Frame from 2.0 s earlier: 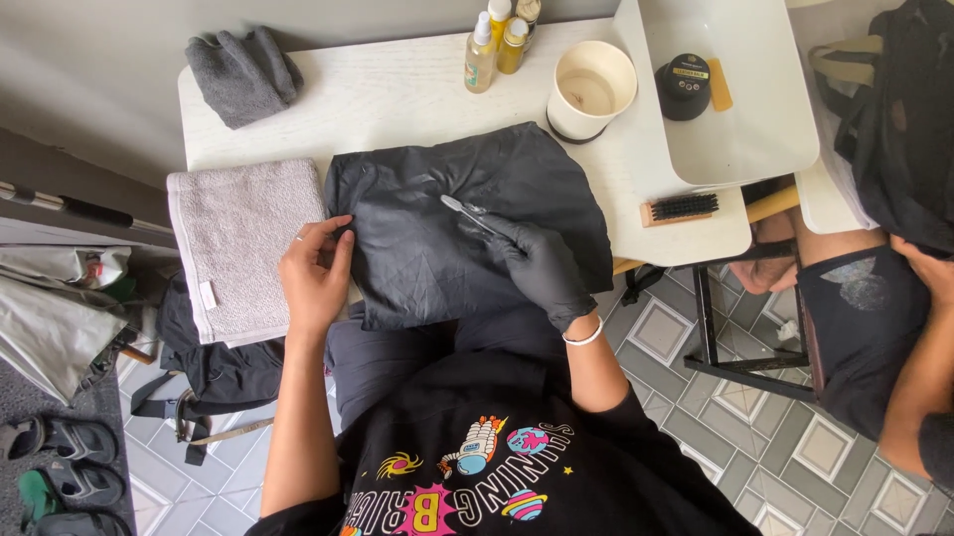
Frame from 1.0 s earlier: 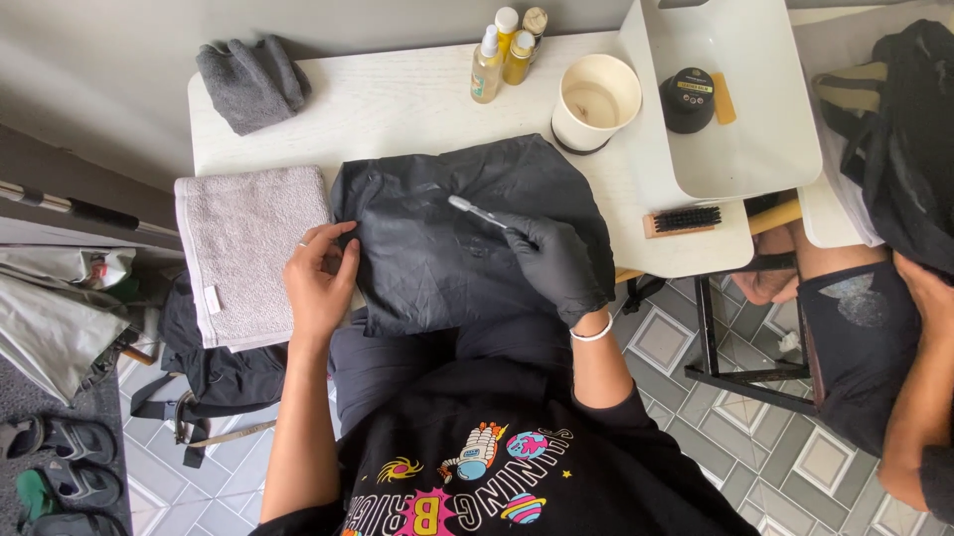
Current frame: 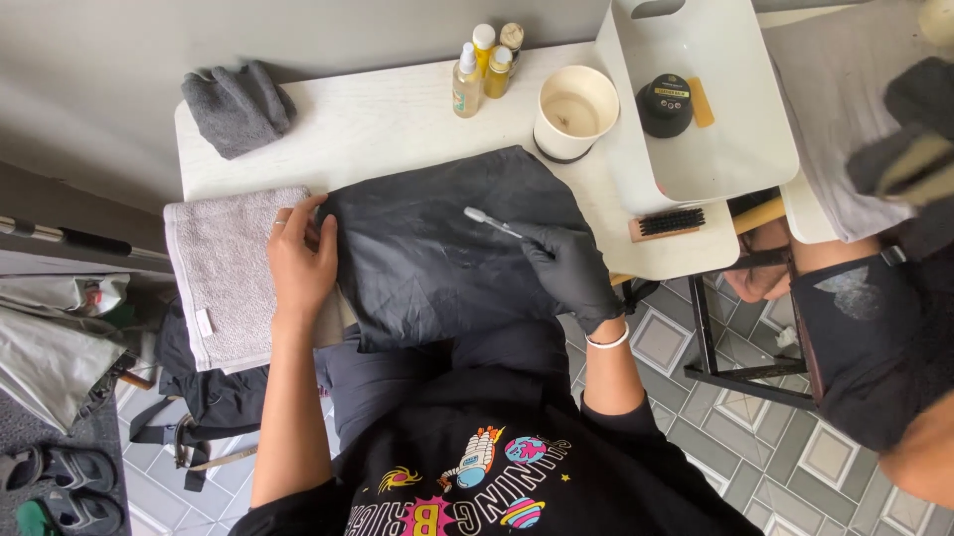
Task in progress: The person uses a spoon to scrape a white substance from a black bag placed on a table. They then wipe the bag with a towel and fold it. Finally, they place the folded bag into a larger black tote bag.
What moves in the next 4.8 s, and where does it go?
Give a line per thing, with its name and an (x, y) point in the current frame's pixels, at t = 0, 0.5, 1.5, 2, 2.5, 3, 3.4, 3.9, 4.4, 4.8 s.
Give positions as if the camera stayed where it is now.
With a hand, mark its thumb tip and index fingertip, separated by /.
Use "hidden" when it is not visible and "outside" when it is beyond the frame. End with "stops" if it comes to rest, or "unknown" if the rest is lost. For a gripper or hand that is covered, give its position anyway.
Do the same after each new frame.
gray toothbrush: (501, 226) (529, 196) (531, 170) (527, 170) (528, 175) (522, 175) stops
light gray towel: (243, 277) (243, 277) (335, 280) (482, 256) (335, 227) (247, 289) (235, 282) (179, 303) (266, 294) (263, 291)
left hand: (326, 219)/(322, 200) (273, 212)/(269, 179) (354, 256)/(354, 226) (489, 223)/(448, 181) (302, 201)/(239, 165) (269, 231)/(244, 177) (180, 252)/(112, 247) (121, 315)/(116, 303) (266, 249)/(224, 214) (312, 254)/(258, 218)
right hand: (517, 237)/(509, 221) (541, 224)/(540, 202) (546, 209)/(543, 187) (538, 213)/(536, 181) (531, 198)/(533, 178) (539, 206)/(533, 178) (536, 207)/(531, 182) (535, 209)/(530, 184) (529, 201)/(524, 180) (527, 199)/(524, 179)

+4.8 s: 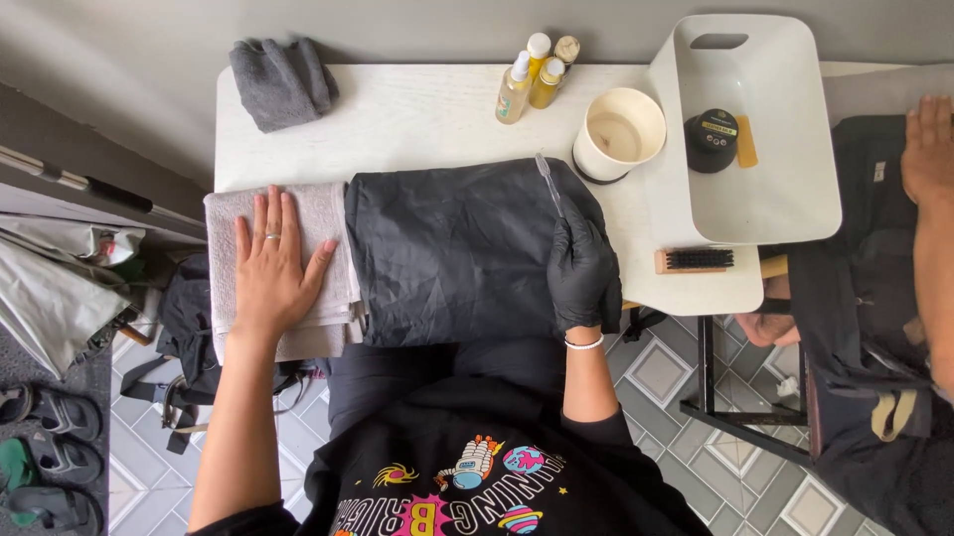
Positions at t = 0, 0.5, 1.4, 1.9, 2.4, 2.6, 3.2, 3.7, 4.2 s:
gray toothbrush: (553, 189) (577, 216) (556, 218) (558, 215) (556, 216) (557, 215) (560, 212) (561, 213) (580, 227)
light gray towel: (283, 271) (279, 271) (283, 275) (270, 269) (279, 206) (275, 211) (218, 203) (259, 276) (284, 267)
left hand: (337, 241)/(288, 197) (428, 288)/(407, 237) (234, 300)/(215, 307) (187, 206)/(161, 198) (238, 215)/(225, 237) (203, 201)/(206, 217) (162, 260)/(176, 213) (225, 231)/(206, 181) (340, 235)/(308, 187)
right hand: (561, 217)/(561, 196) (588, 250)/(586, 230) (570, 246)/(563, 225) (571, 247)/(569, 221) (571, 248)/(566, 221) (570, 247)/(567, 222) (574, 244)/(570, 217) (575, 245)/(572, 219) (593, 260)/(590, 241)

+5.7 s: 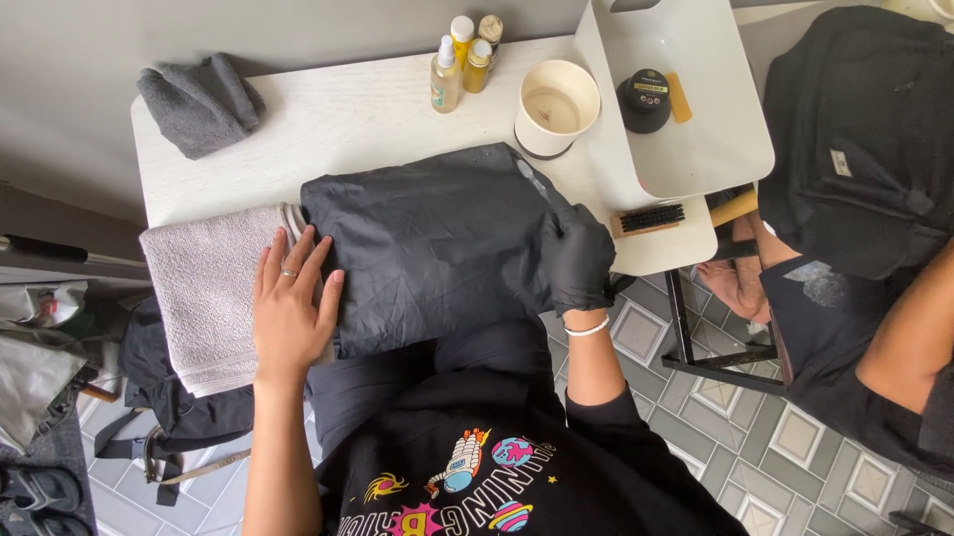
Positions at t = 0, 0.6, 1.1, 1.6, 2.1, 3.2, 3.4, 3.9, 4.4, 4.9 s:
gray toothbrush: (543, 189) (566, 234) (500, 261) (499, 226) (437, 171) hidden hidden hidden hidden hidden
white paper cup: (558, 106) (558, 106) (558, 106) (558, 106) (558, 106) (558, 106) (548, 108) (577, 52) (554, 62) (538, 94)
round black sponge pad: (543, 152) (543, 152) (543, 152) (543, 152) (543, 152) (543, 152) (543, 152) (547, 130) (449, 162) (337, 283)
left hand: (344, 272)/(331, 241) (350, 274)/(329, 241) (351, 275)/(328, 241) (351, 276)/(328, 241) (349, 276)/(326, 243) (408, 226)/(401, 201) (489, 157)/(485, 139) (537, 124)/(507, 120) (431, 164)/(415, 152) (315, 291)/(310, 287)
right hand: (553, 213)/(547, 192) (576, 266)/(574, 247) (514, 291)/(509, 274) (513, 250)/(510, 232) (453, 185)/(454, 164) (524, 152)/(535, 41) (539, 134)/(538, 70) (567, 98)/(562, 8) (551, 106)/(546, 35) (512, 131)/(523, 12)

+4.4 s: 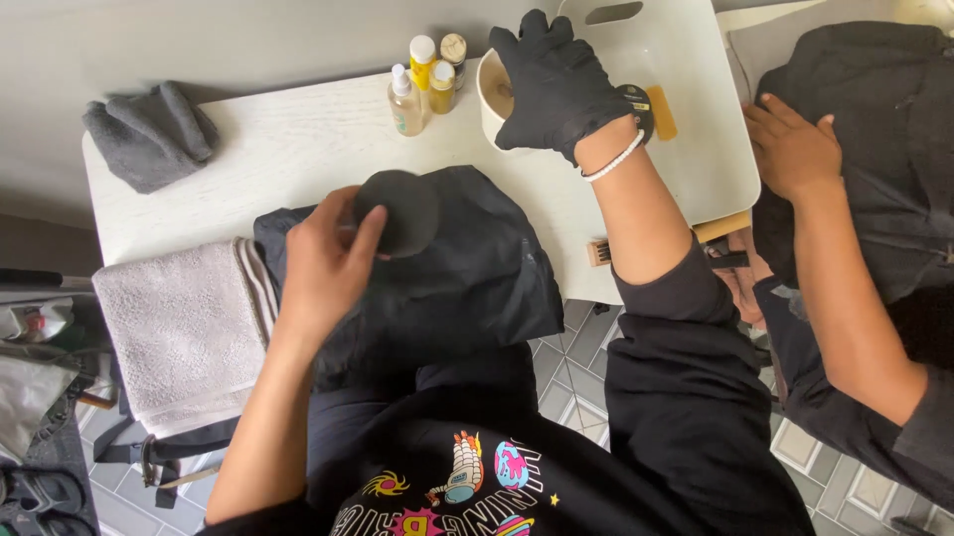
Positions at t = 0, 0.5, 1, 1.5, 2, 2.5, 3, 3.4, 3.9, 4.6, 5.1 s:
white paper cup: (513, 98) (517, 122) stops
round black sponge pad: (396, 213) (283, 342) (329, 331) (329, 282) (374, 301) (398, 269) (396, 279) (472, 309) (374, 245) (508, 251) (462, 205)
left hand: (380, 214)/(367, 197) (262, 348)/(260, 340) (309, 319)/(269, 292) (285, 249)/(281, 237) (285, 249)/(272, 229) (278, 243)/(274, 248) (271, 240)/(277, 250) (270, 241)/(276, 253) (302, 260)/(314, 241) (296, 257)/(304, 232) (296, 261)/(311, 240)
right hand: (518, 137)/(510, 62) (478, 163)/(482, 40) (352, 338)/(310, 293) (325, 342)/(298, 273) (371, 335)/(357, 314) (408, 281)/(406, 261) (400, 299)/(386, 289) (464, 320)/(454, 306) (379, 256)/(365, 248) (511, 252)/(491, 229) (441, 213)/(444, 197)

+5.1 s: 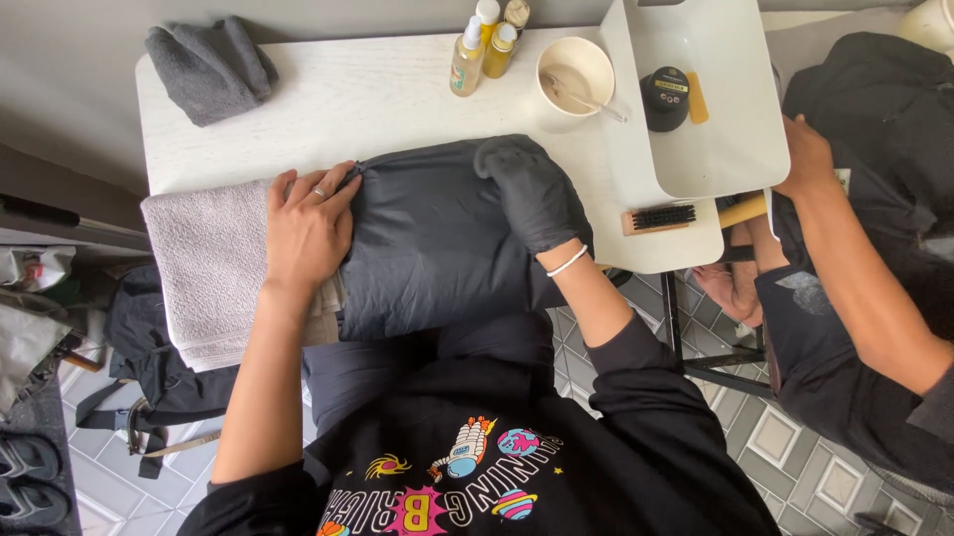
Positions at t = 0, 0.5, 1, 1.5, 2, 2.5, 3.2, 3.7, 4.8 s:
black fabric bag: (462, 238) (462, 238) (462, 238) (462, 238) (462, 238) (462, 238) (462, 238) (462, 238) (449, 216)
round black sponge pad: (505, 162) (453, 168) (552, 157) (374, 192) (489, 223) (416, 260) (553, 218) (604, 252) (567, 218)
left hand: (345, 200)/(361, 181) (346, 200)/(362, 180) (343, 201)/(358, 176) (333, 178)/(324, 184) (332, 177)/(322, 188) (346, 186)/(323, 187) (343, 183)/(321, 185) (343, 182)/(322, 183) (350, 244)/(330, 233)
right hand: (482, 171)/(485, 156) (431, 169)/(434, 148) (539, 159)/(537, 152) (341, 221)/(335, 193) (476, 227)/(467, 219) (408, 292)/(397, 284) (545, 245)/(535, 223) (592, 261)/(583, 252) (579, 179)/(572, 183)

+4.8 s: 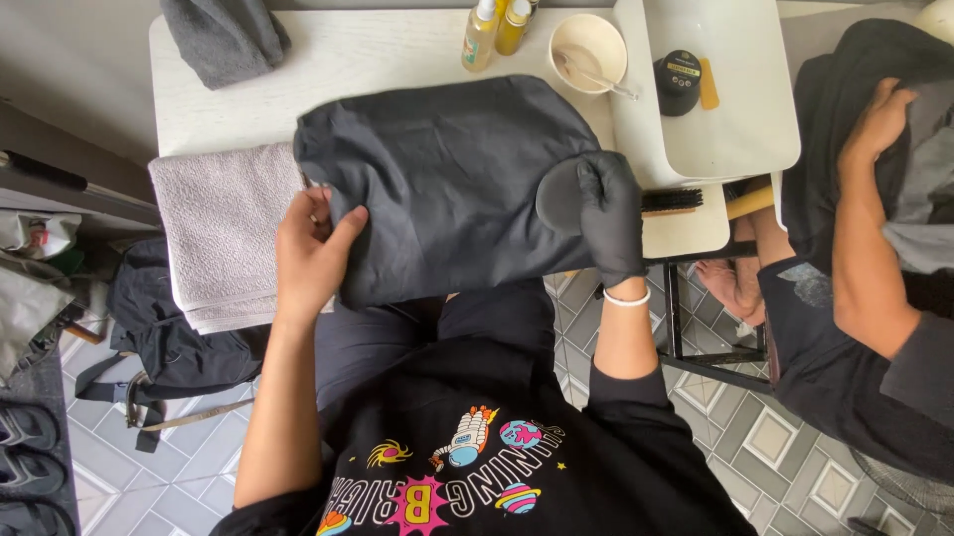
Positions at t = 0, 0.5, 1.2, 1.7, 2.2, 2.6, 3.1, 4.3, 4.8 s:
black fabric bag: (455, 189) (439, 166) (434, 169) (442, 168) stops
round black sponge pad: (572, 197) (456, 151) (499, 228) (471, 230) (435, 208) (535, 171) (470, 233) (420, 200) (412, 283)
left hand: (355, 214)/(336, 203) (315, 177)/(320, 180) (311, 174)/(321, 183) (356, 180)/(345, 160) (352, 179)/(342, 160) (352, 181)/(346, 162) (353, 180)/(345, 161) (324, 172)/(320, 171) (320, 176)/(322, 181)
right hand: (586, 157)/(579, 162) (446, 158)/(451, 130) (480, 230)/(476, 208) (448, 254)/(442, 227) (445, 224)/(430, 201) (509, 185)/(509, 157) (440, 259)/(443, 233) (429, 214)/(413, 174) (386, 302)/(381, 294)

